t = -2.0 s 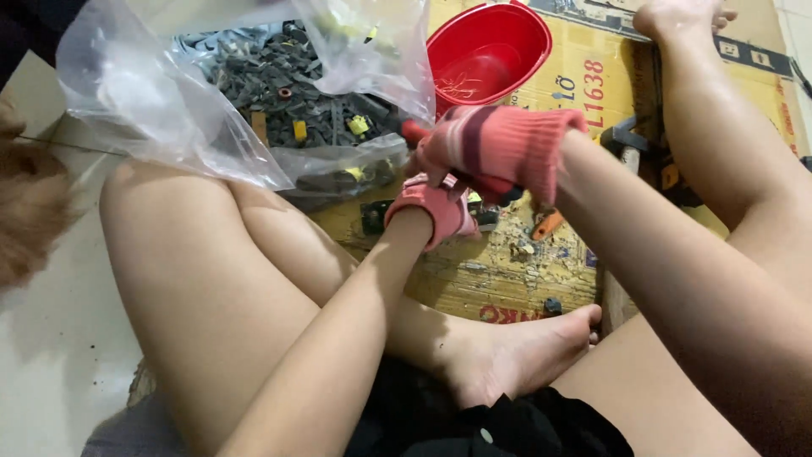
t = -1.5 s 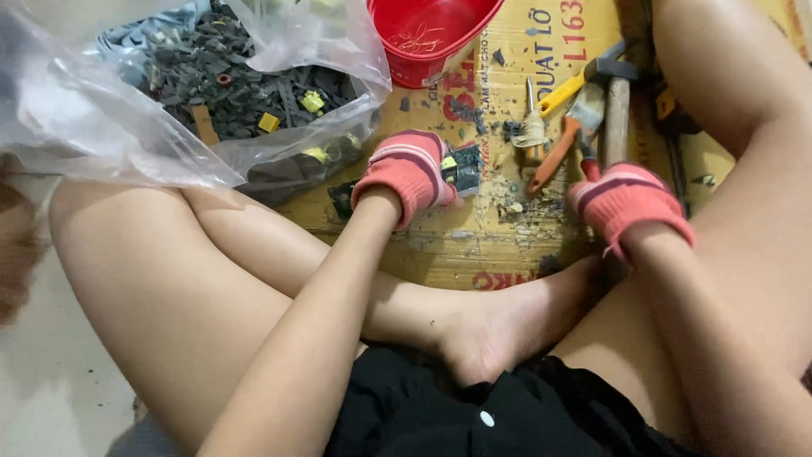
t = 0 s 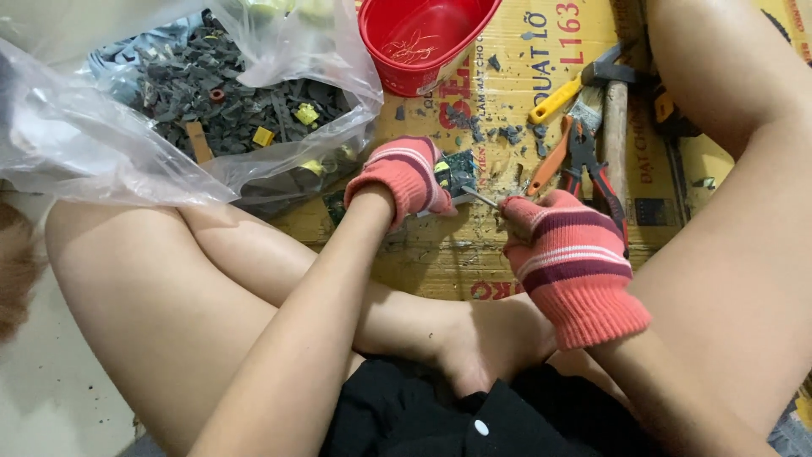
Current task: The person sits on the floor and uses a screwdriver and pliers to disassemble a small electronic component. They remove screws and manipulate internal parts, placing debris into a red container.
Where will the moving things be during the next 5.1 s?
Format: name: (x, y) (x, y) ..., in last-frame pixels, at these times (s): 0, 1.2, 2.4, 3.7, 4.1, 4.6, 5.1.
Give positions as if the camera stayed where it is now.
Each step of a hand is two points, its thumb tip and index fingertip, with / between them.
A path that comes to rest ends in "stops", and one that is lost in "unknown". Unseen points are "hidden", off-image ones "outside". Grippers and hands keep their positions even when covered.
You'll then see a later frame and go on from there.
left hand: (443, 213)/(422, 185) (447, 212)/(420, 188) (440, 215)/(413, 190) (459, 209)/(416, 180) (462, 207)/(420, 181) (434, 207)/(406, 187) (437, 214)/(410, 194)
right hand: (509, 249)/(508, 212) (514, 227)/(513, 217) (501, 223)/(503, 197) (512, 224)/(501, 222) (515, 223)/(499, 227) (518, 221)/(498, 218) (497, 218)/(489, 205)

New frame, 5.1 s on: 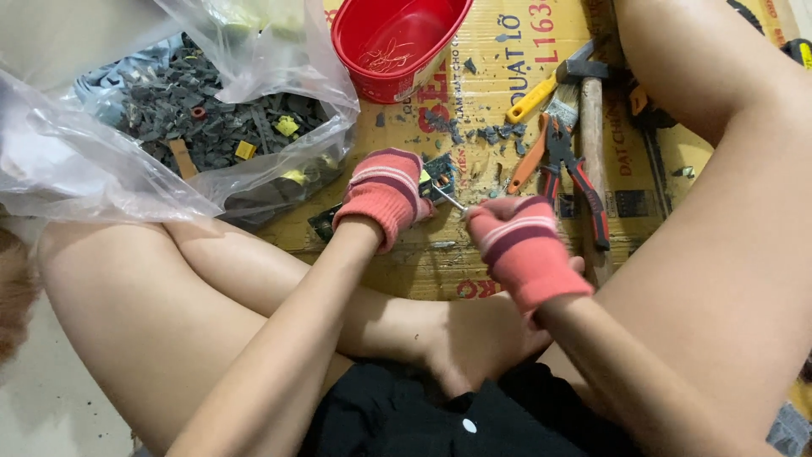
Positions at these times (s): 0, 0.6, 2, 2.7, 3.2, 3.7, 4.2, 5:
green circuit board: (383, 198) (392, 198) (380, 212) (375, 213) (378, 208) (381, 207) (384, 200) (385, 199)
screwdriver with wrapped handle: (472, 215) (452, 210) (492, 209) (458, 202) (446, 212) (451, 210) (482, 213) (453, 218)
left hand: (431, 220)/(405, 201) (411, 217)/(387, 199) (413, 218)/(390, 197) (427, 221)/(400, 195) (432, 217)/(402, 194) (431, 220)/(398, 193) (420, 219)/(388, 189) (416, 224)/(384, 185)
right hand: (478, 225)/(472, 211) (455, 208)/(455, 221) (491, 216)/(489, 207) (448, 223)/(454, 204) (441, 225)/(447, 213) (446, 240)/(450, 208) (479, 220)/(493, 208) (453, 224)/(452, 217)

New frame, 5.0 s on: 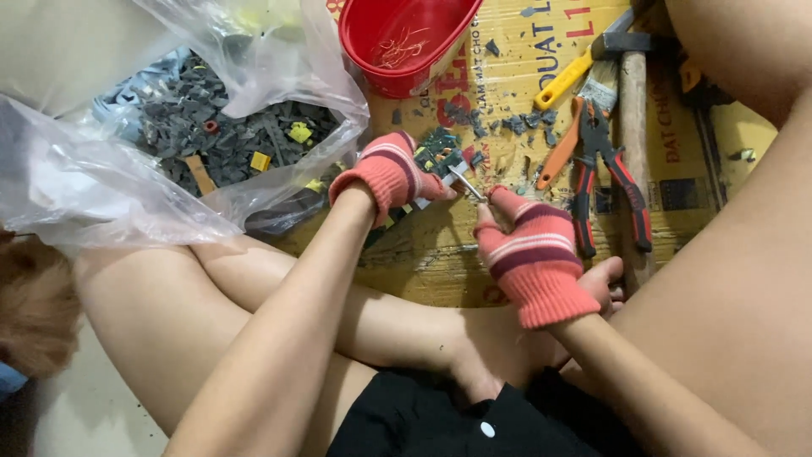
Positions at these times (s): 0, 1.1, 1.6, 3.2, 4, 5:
screwdriver with wrapped handle: (486, 203) (483, 186) (490, 174) (483, 186) (472, 196) (490, 186)
left hand: (446, 210)/(411, 170) (432, 199)/(403, 174) (445, 194)/(408, 179) (453, 185)/(416, 177) (447, 189)/(410, 181) (447, 195)/(409, 185)
right hand: (487, 209)/(485, 202) (495, 192)/(487, 183) (491, 187)/(490, 163) (484, 183)/(490, 186) (492, 193)/(492, 201) (493, 191)/(497, 185)

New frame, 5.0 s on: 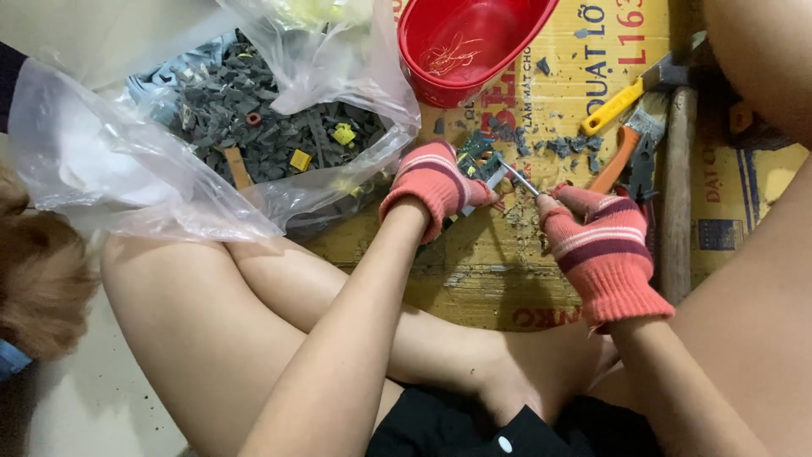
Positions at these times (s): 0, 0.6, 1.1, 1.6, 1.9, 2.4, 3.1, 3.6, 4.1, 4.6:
screwdriver with wrapped handle: (542, 198) (556, 179) (561, 165) (560, 164) (549, 167) (538, 171) (550, 177) (541, 178) (533, 192) (540, 197)
right hand: (547, 203)/(547, 197) (560, 177)/(552, 183) (571, 162)/(567, 170) (568, 163)/(568, 171) (553, 167)/(550, 173) (527, 183)/(529, 176) (564, 169)/(560, 191) (553, 173)/(557, 187) (551, 190)/(555, 206) (556, 192)/(564, 212)

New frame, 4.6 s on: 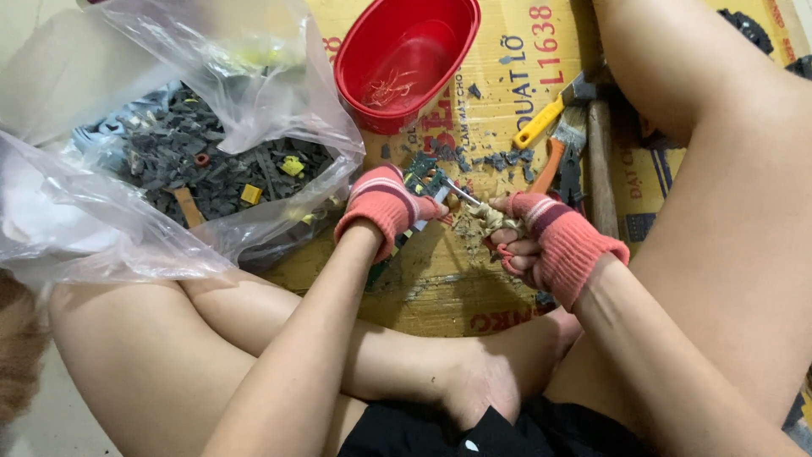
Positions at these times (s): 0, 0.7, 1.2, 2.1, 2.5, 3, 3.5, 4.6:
green circuit board: (403, 216) (387, 217) (379, 210) (365, 215) (365, 216) (398, 190) (429, 203) (422, 203)
screwdriver with wrapped handle: (485, 209) (460, 209) (462, 196) (463, 197) (449, 204) (482, 183) (523, 218) (529, 225)
left hand: (440, 214)/(401, 210) (444, 214)/(383, 190) (433, 205)/(370, 191) (412, 207)/(364, 193) (413, 208)/(364, 191) (456, 179)/(410, 166) (463, 222)/(429, 196) (465, 227)/(418, 187)
right hand: (498, 203)/(509, 221) (471, 211)/(469, 215) (470, 200)/(454, 200) (473, 198)/(457, 210) (451, 207)/(441, 209) (486, 190)/(476, 181) (543, 223)/(524, 217) (531, 243)/(523, 222)

